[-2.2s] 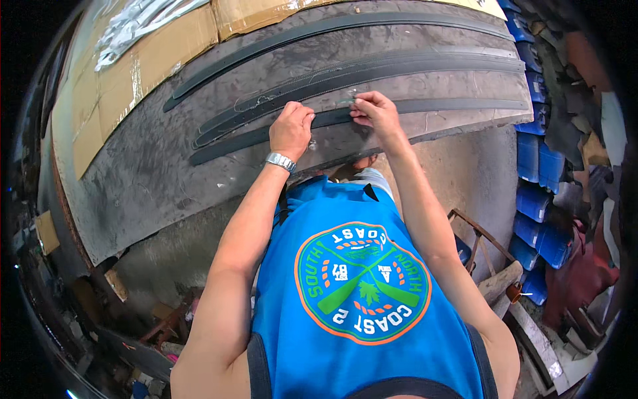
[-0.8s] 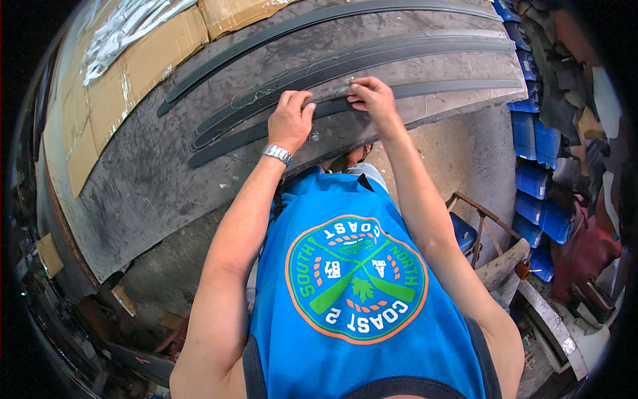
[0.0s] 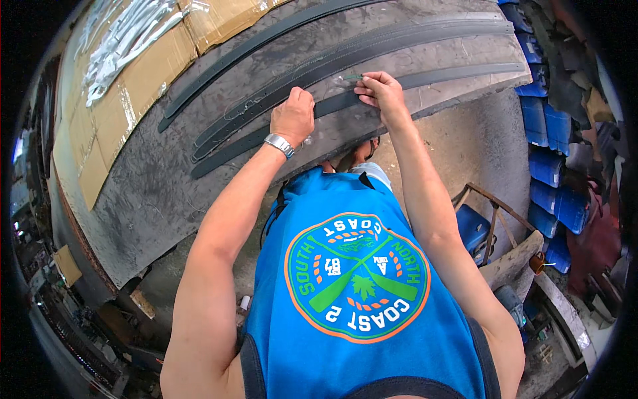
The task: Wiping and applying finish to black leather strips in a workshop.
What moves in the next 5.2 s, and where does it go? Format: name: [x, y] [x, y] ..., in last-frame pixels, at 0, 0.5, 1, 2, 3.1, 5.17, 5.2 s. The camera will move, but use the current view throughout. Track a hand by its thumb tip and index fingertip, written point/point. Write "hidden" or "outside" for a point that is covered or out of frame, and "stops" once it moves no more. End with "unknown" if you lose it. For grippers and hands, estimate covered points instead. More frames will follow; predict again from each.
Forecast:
small green cigarette-like stick: [352, 78] [342, 88] [332, 95] [348, 90] hidden [278, 123] [277, 125]
left hand: [314, 104]/[309, 103] [303, 103]/[302, 99] [319, 101]/[315, 101] [269, 163]/[257, 140] [338, 137]/[340, 120] [273, 132]/[276, 132] [273, 134]/[276, 133]
right hand: [365, 78]/[363, 76] [353, 84]/[351, 82] [343, 93]/[340, 91] [358, 88]/[356, 85] [399, 145]/[393, 140] [377, 124]/[370, 110] [374, 121]/[366, 107]

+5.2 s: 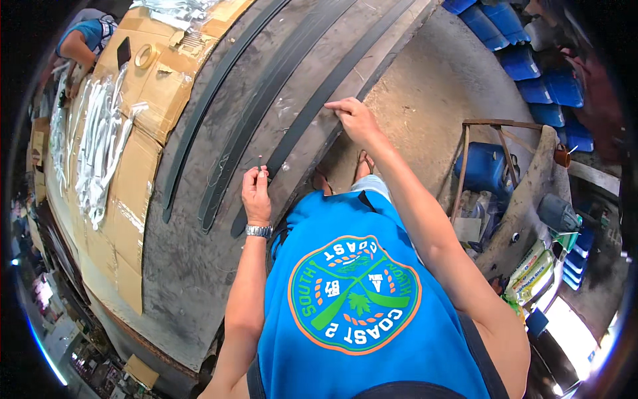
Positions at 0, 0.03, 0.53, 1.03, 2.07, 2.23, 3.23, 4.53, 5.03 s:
small green cigarette-like stick: [260, 164] [260, 165] [263, 165] [263, 164] [263, 164] [263, 164] [261, 163] [219, 210] [218, 221]
left hand: [260, 173]/[263, 172] [261, 174]/[263, 173] [264, 174]/[267, 173] [264, 174]/[267, 173] [264, 175]/[267, 173] [265, 174]/[267, 173] [263, 173]/[267, 174] [224, 217]/[229, 214] [223, 227]/[227, 224]
right hand: [342, 115]/[329, 107] [339, 114]/[325, 106] [339, 118]/[323, 110] [341, 114]/[325, 107] [327, 109]/[315, 105] [325, 110]/[313, 106] [343, 110]/[330, 102] [301, 143]/[288, 141] [282, 177]/[270, 176]

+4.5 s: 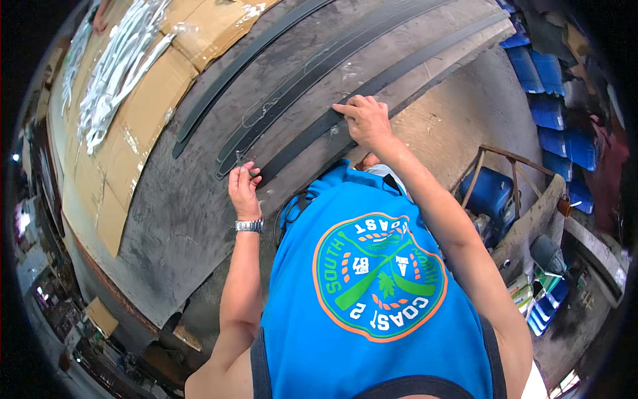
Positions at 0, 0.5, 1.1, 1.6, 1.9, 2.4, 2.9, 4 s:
small green cigarette-like stick: [238, 159] [232, 171] [236, 171] [237, 170] [237, 169] [237, 171] [228, 165] [358, 98]
left hand: [242, 168]/[247, 166] [236, 179]/[241, 176] [239, 180]/[244, 177] [240, 179]/[244, 175] [240, 178]/[245, 173] [240, 180]/[247, 175] [238, 173]/[244, 167] [361, 108]/[362, 111]
right hand: [349, 115]/[336, 109] [320, 142]/[308, 137] [308, 149]/[294, 146] [307, 149]/[292, 148] [305, 148]/[292, 147] [292, 162]/[276, 163] [289, 181]/[275, 178] [454, 124]/[451, 108]

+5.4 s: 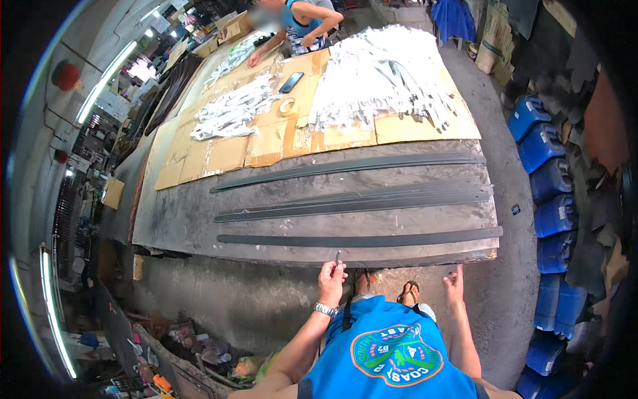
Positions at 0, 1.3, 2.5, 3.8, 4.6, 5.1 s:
small green cigarette-like stick: [338, 257] [293, 356] hidden outside [317, 392] [273, 346]
left hand: [341, 266]/[341, 264] [300, 358]/[300, 355] [307, 347]/[305, 345] outside [315, 398]/[318, 397] [280, 345]/[280, 342]
right hand: [443, 281]/[458, 264] [359, 270]/[351, 264] [321, 242]/[307, 240] outside [296, 338]/[289, 338] [343, 226]/[337, 227]

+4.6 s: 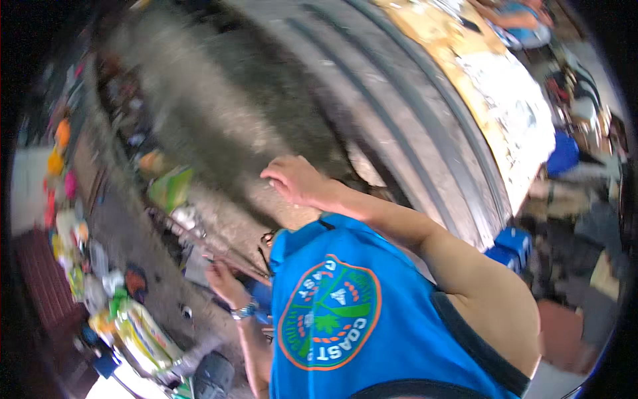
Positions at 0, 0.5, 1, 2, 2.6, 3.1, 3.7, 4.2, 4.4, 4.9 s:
small green cigarette-like stick: [236, 259] [249, 170] [252, 187] [268, 195] [267, 203] [267, 208] [292, 168] [313, 136] [327, 114] [357, 61]
left hand: [219, 261]/[222, 261] [258, 176]/[259, 173] [261, 193]/[260, 190] [277, 201]/[275, 199] [277, 207]/[275, 205] [276, 213]/[274, 209] [283, 194]/[283, 199] [318, 146]/[316, 144] [330, 124]/[330, 123] [353, 64]/[354, 66]
right hand: [276, 184]/[268, 176] [410, 146]/[404, 140] [402, 143]/[394, 138] [400, 145]/[390, 142] [395, 145]/[384, 142] [399, 149]/[388, 146] [425, 178]/[418, 171] [426, 184]/[425, 174] [432, 190]/[431, 181] [414, 199]/[416, 193]

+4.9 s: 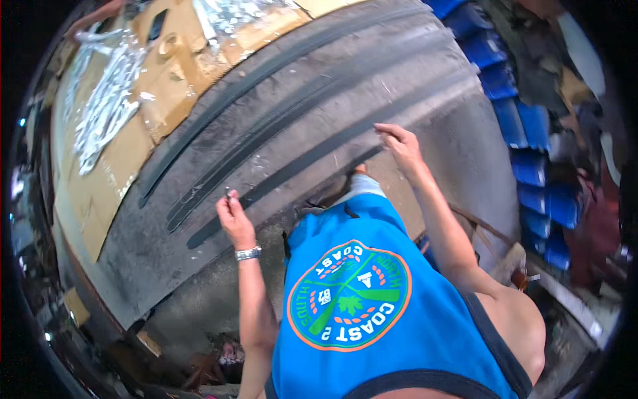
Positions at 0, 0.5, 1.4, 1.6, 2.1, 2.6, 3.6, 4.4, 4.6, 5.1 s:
small green cigarette-like stick: [227, 193] [242, 203] [239, 199] [239, 199] [238, 199] stops
left hand: [232, 198]/[233, 194] [242, 210]/[241, 205] [241, 206]/[240, 201] stops
right hand: [384, 136]/[377, 129] [368, 156]/[361, 144] [356, 160]/[348, 151] [350, 167]/[339, 158] [350, 167]/[339, 158] [357, 162]/[346, 152] [346, 170]/[335, 160] [344, 170]/[333, 158] [363, 149]/[356, 136] [374, 136]/[367, 128]

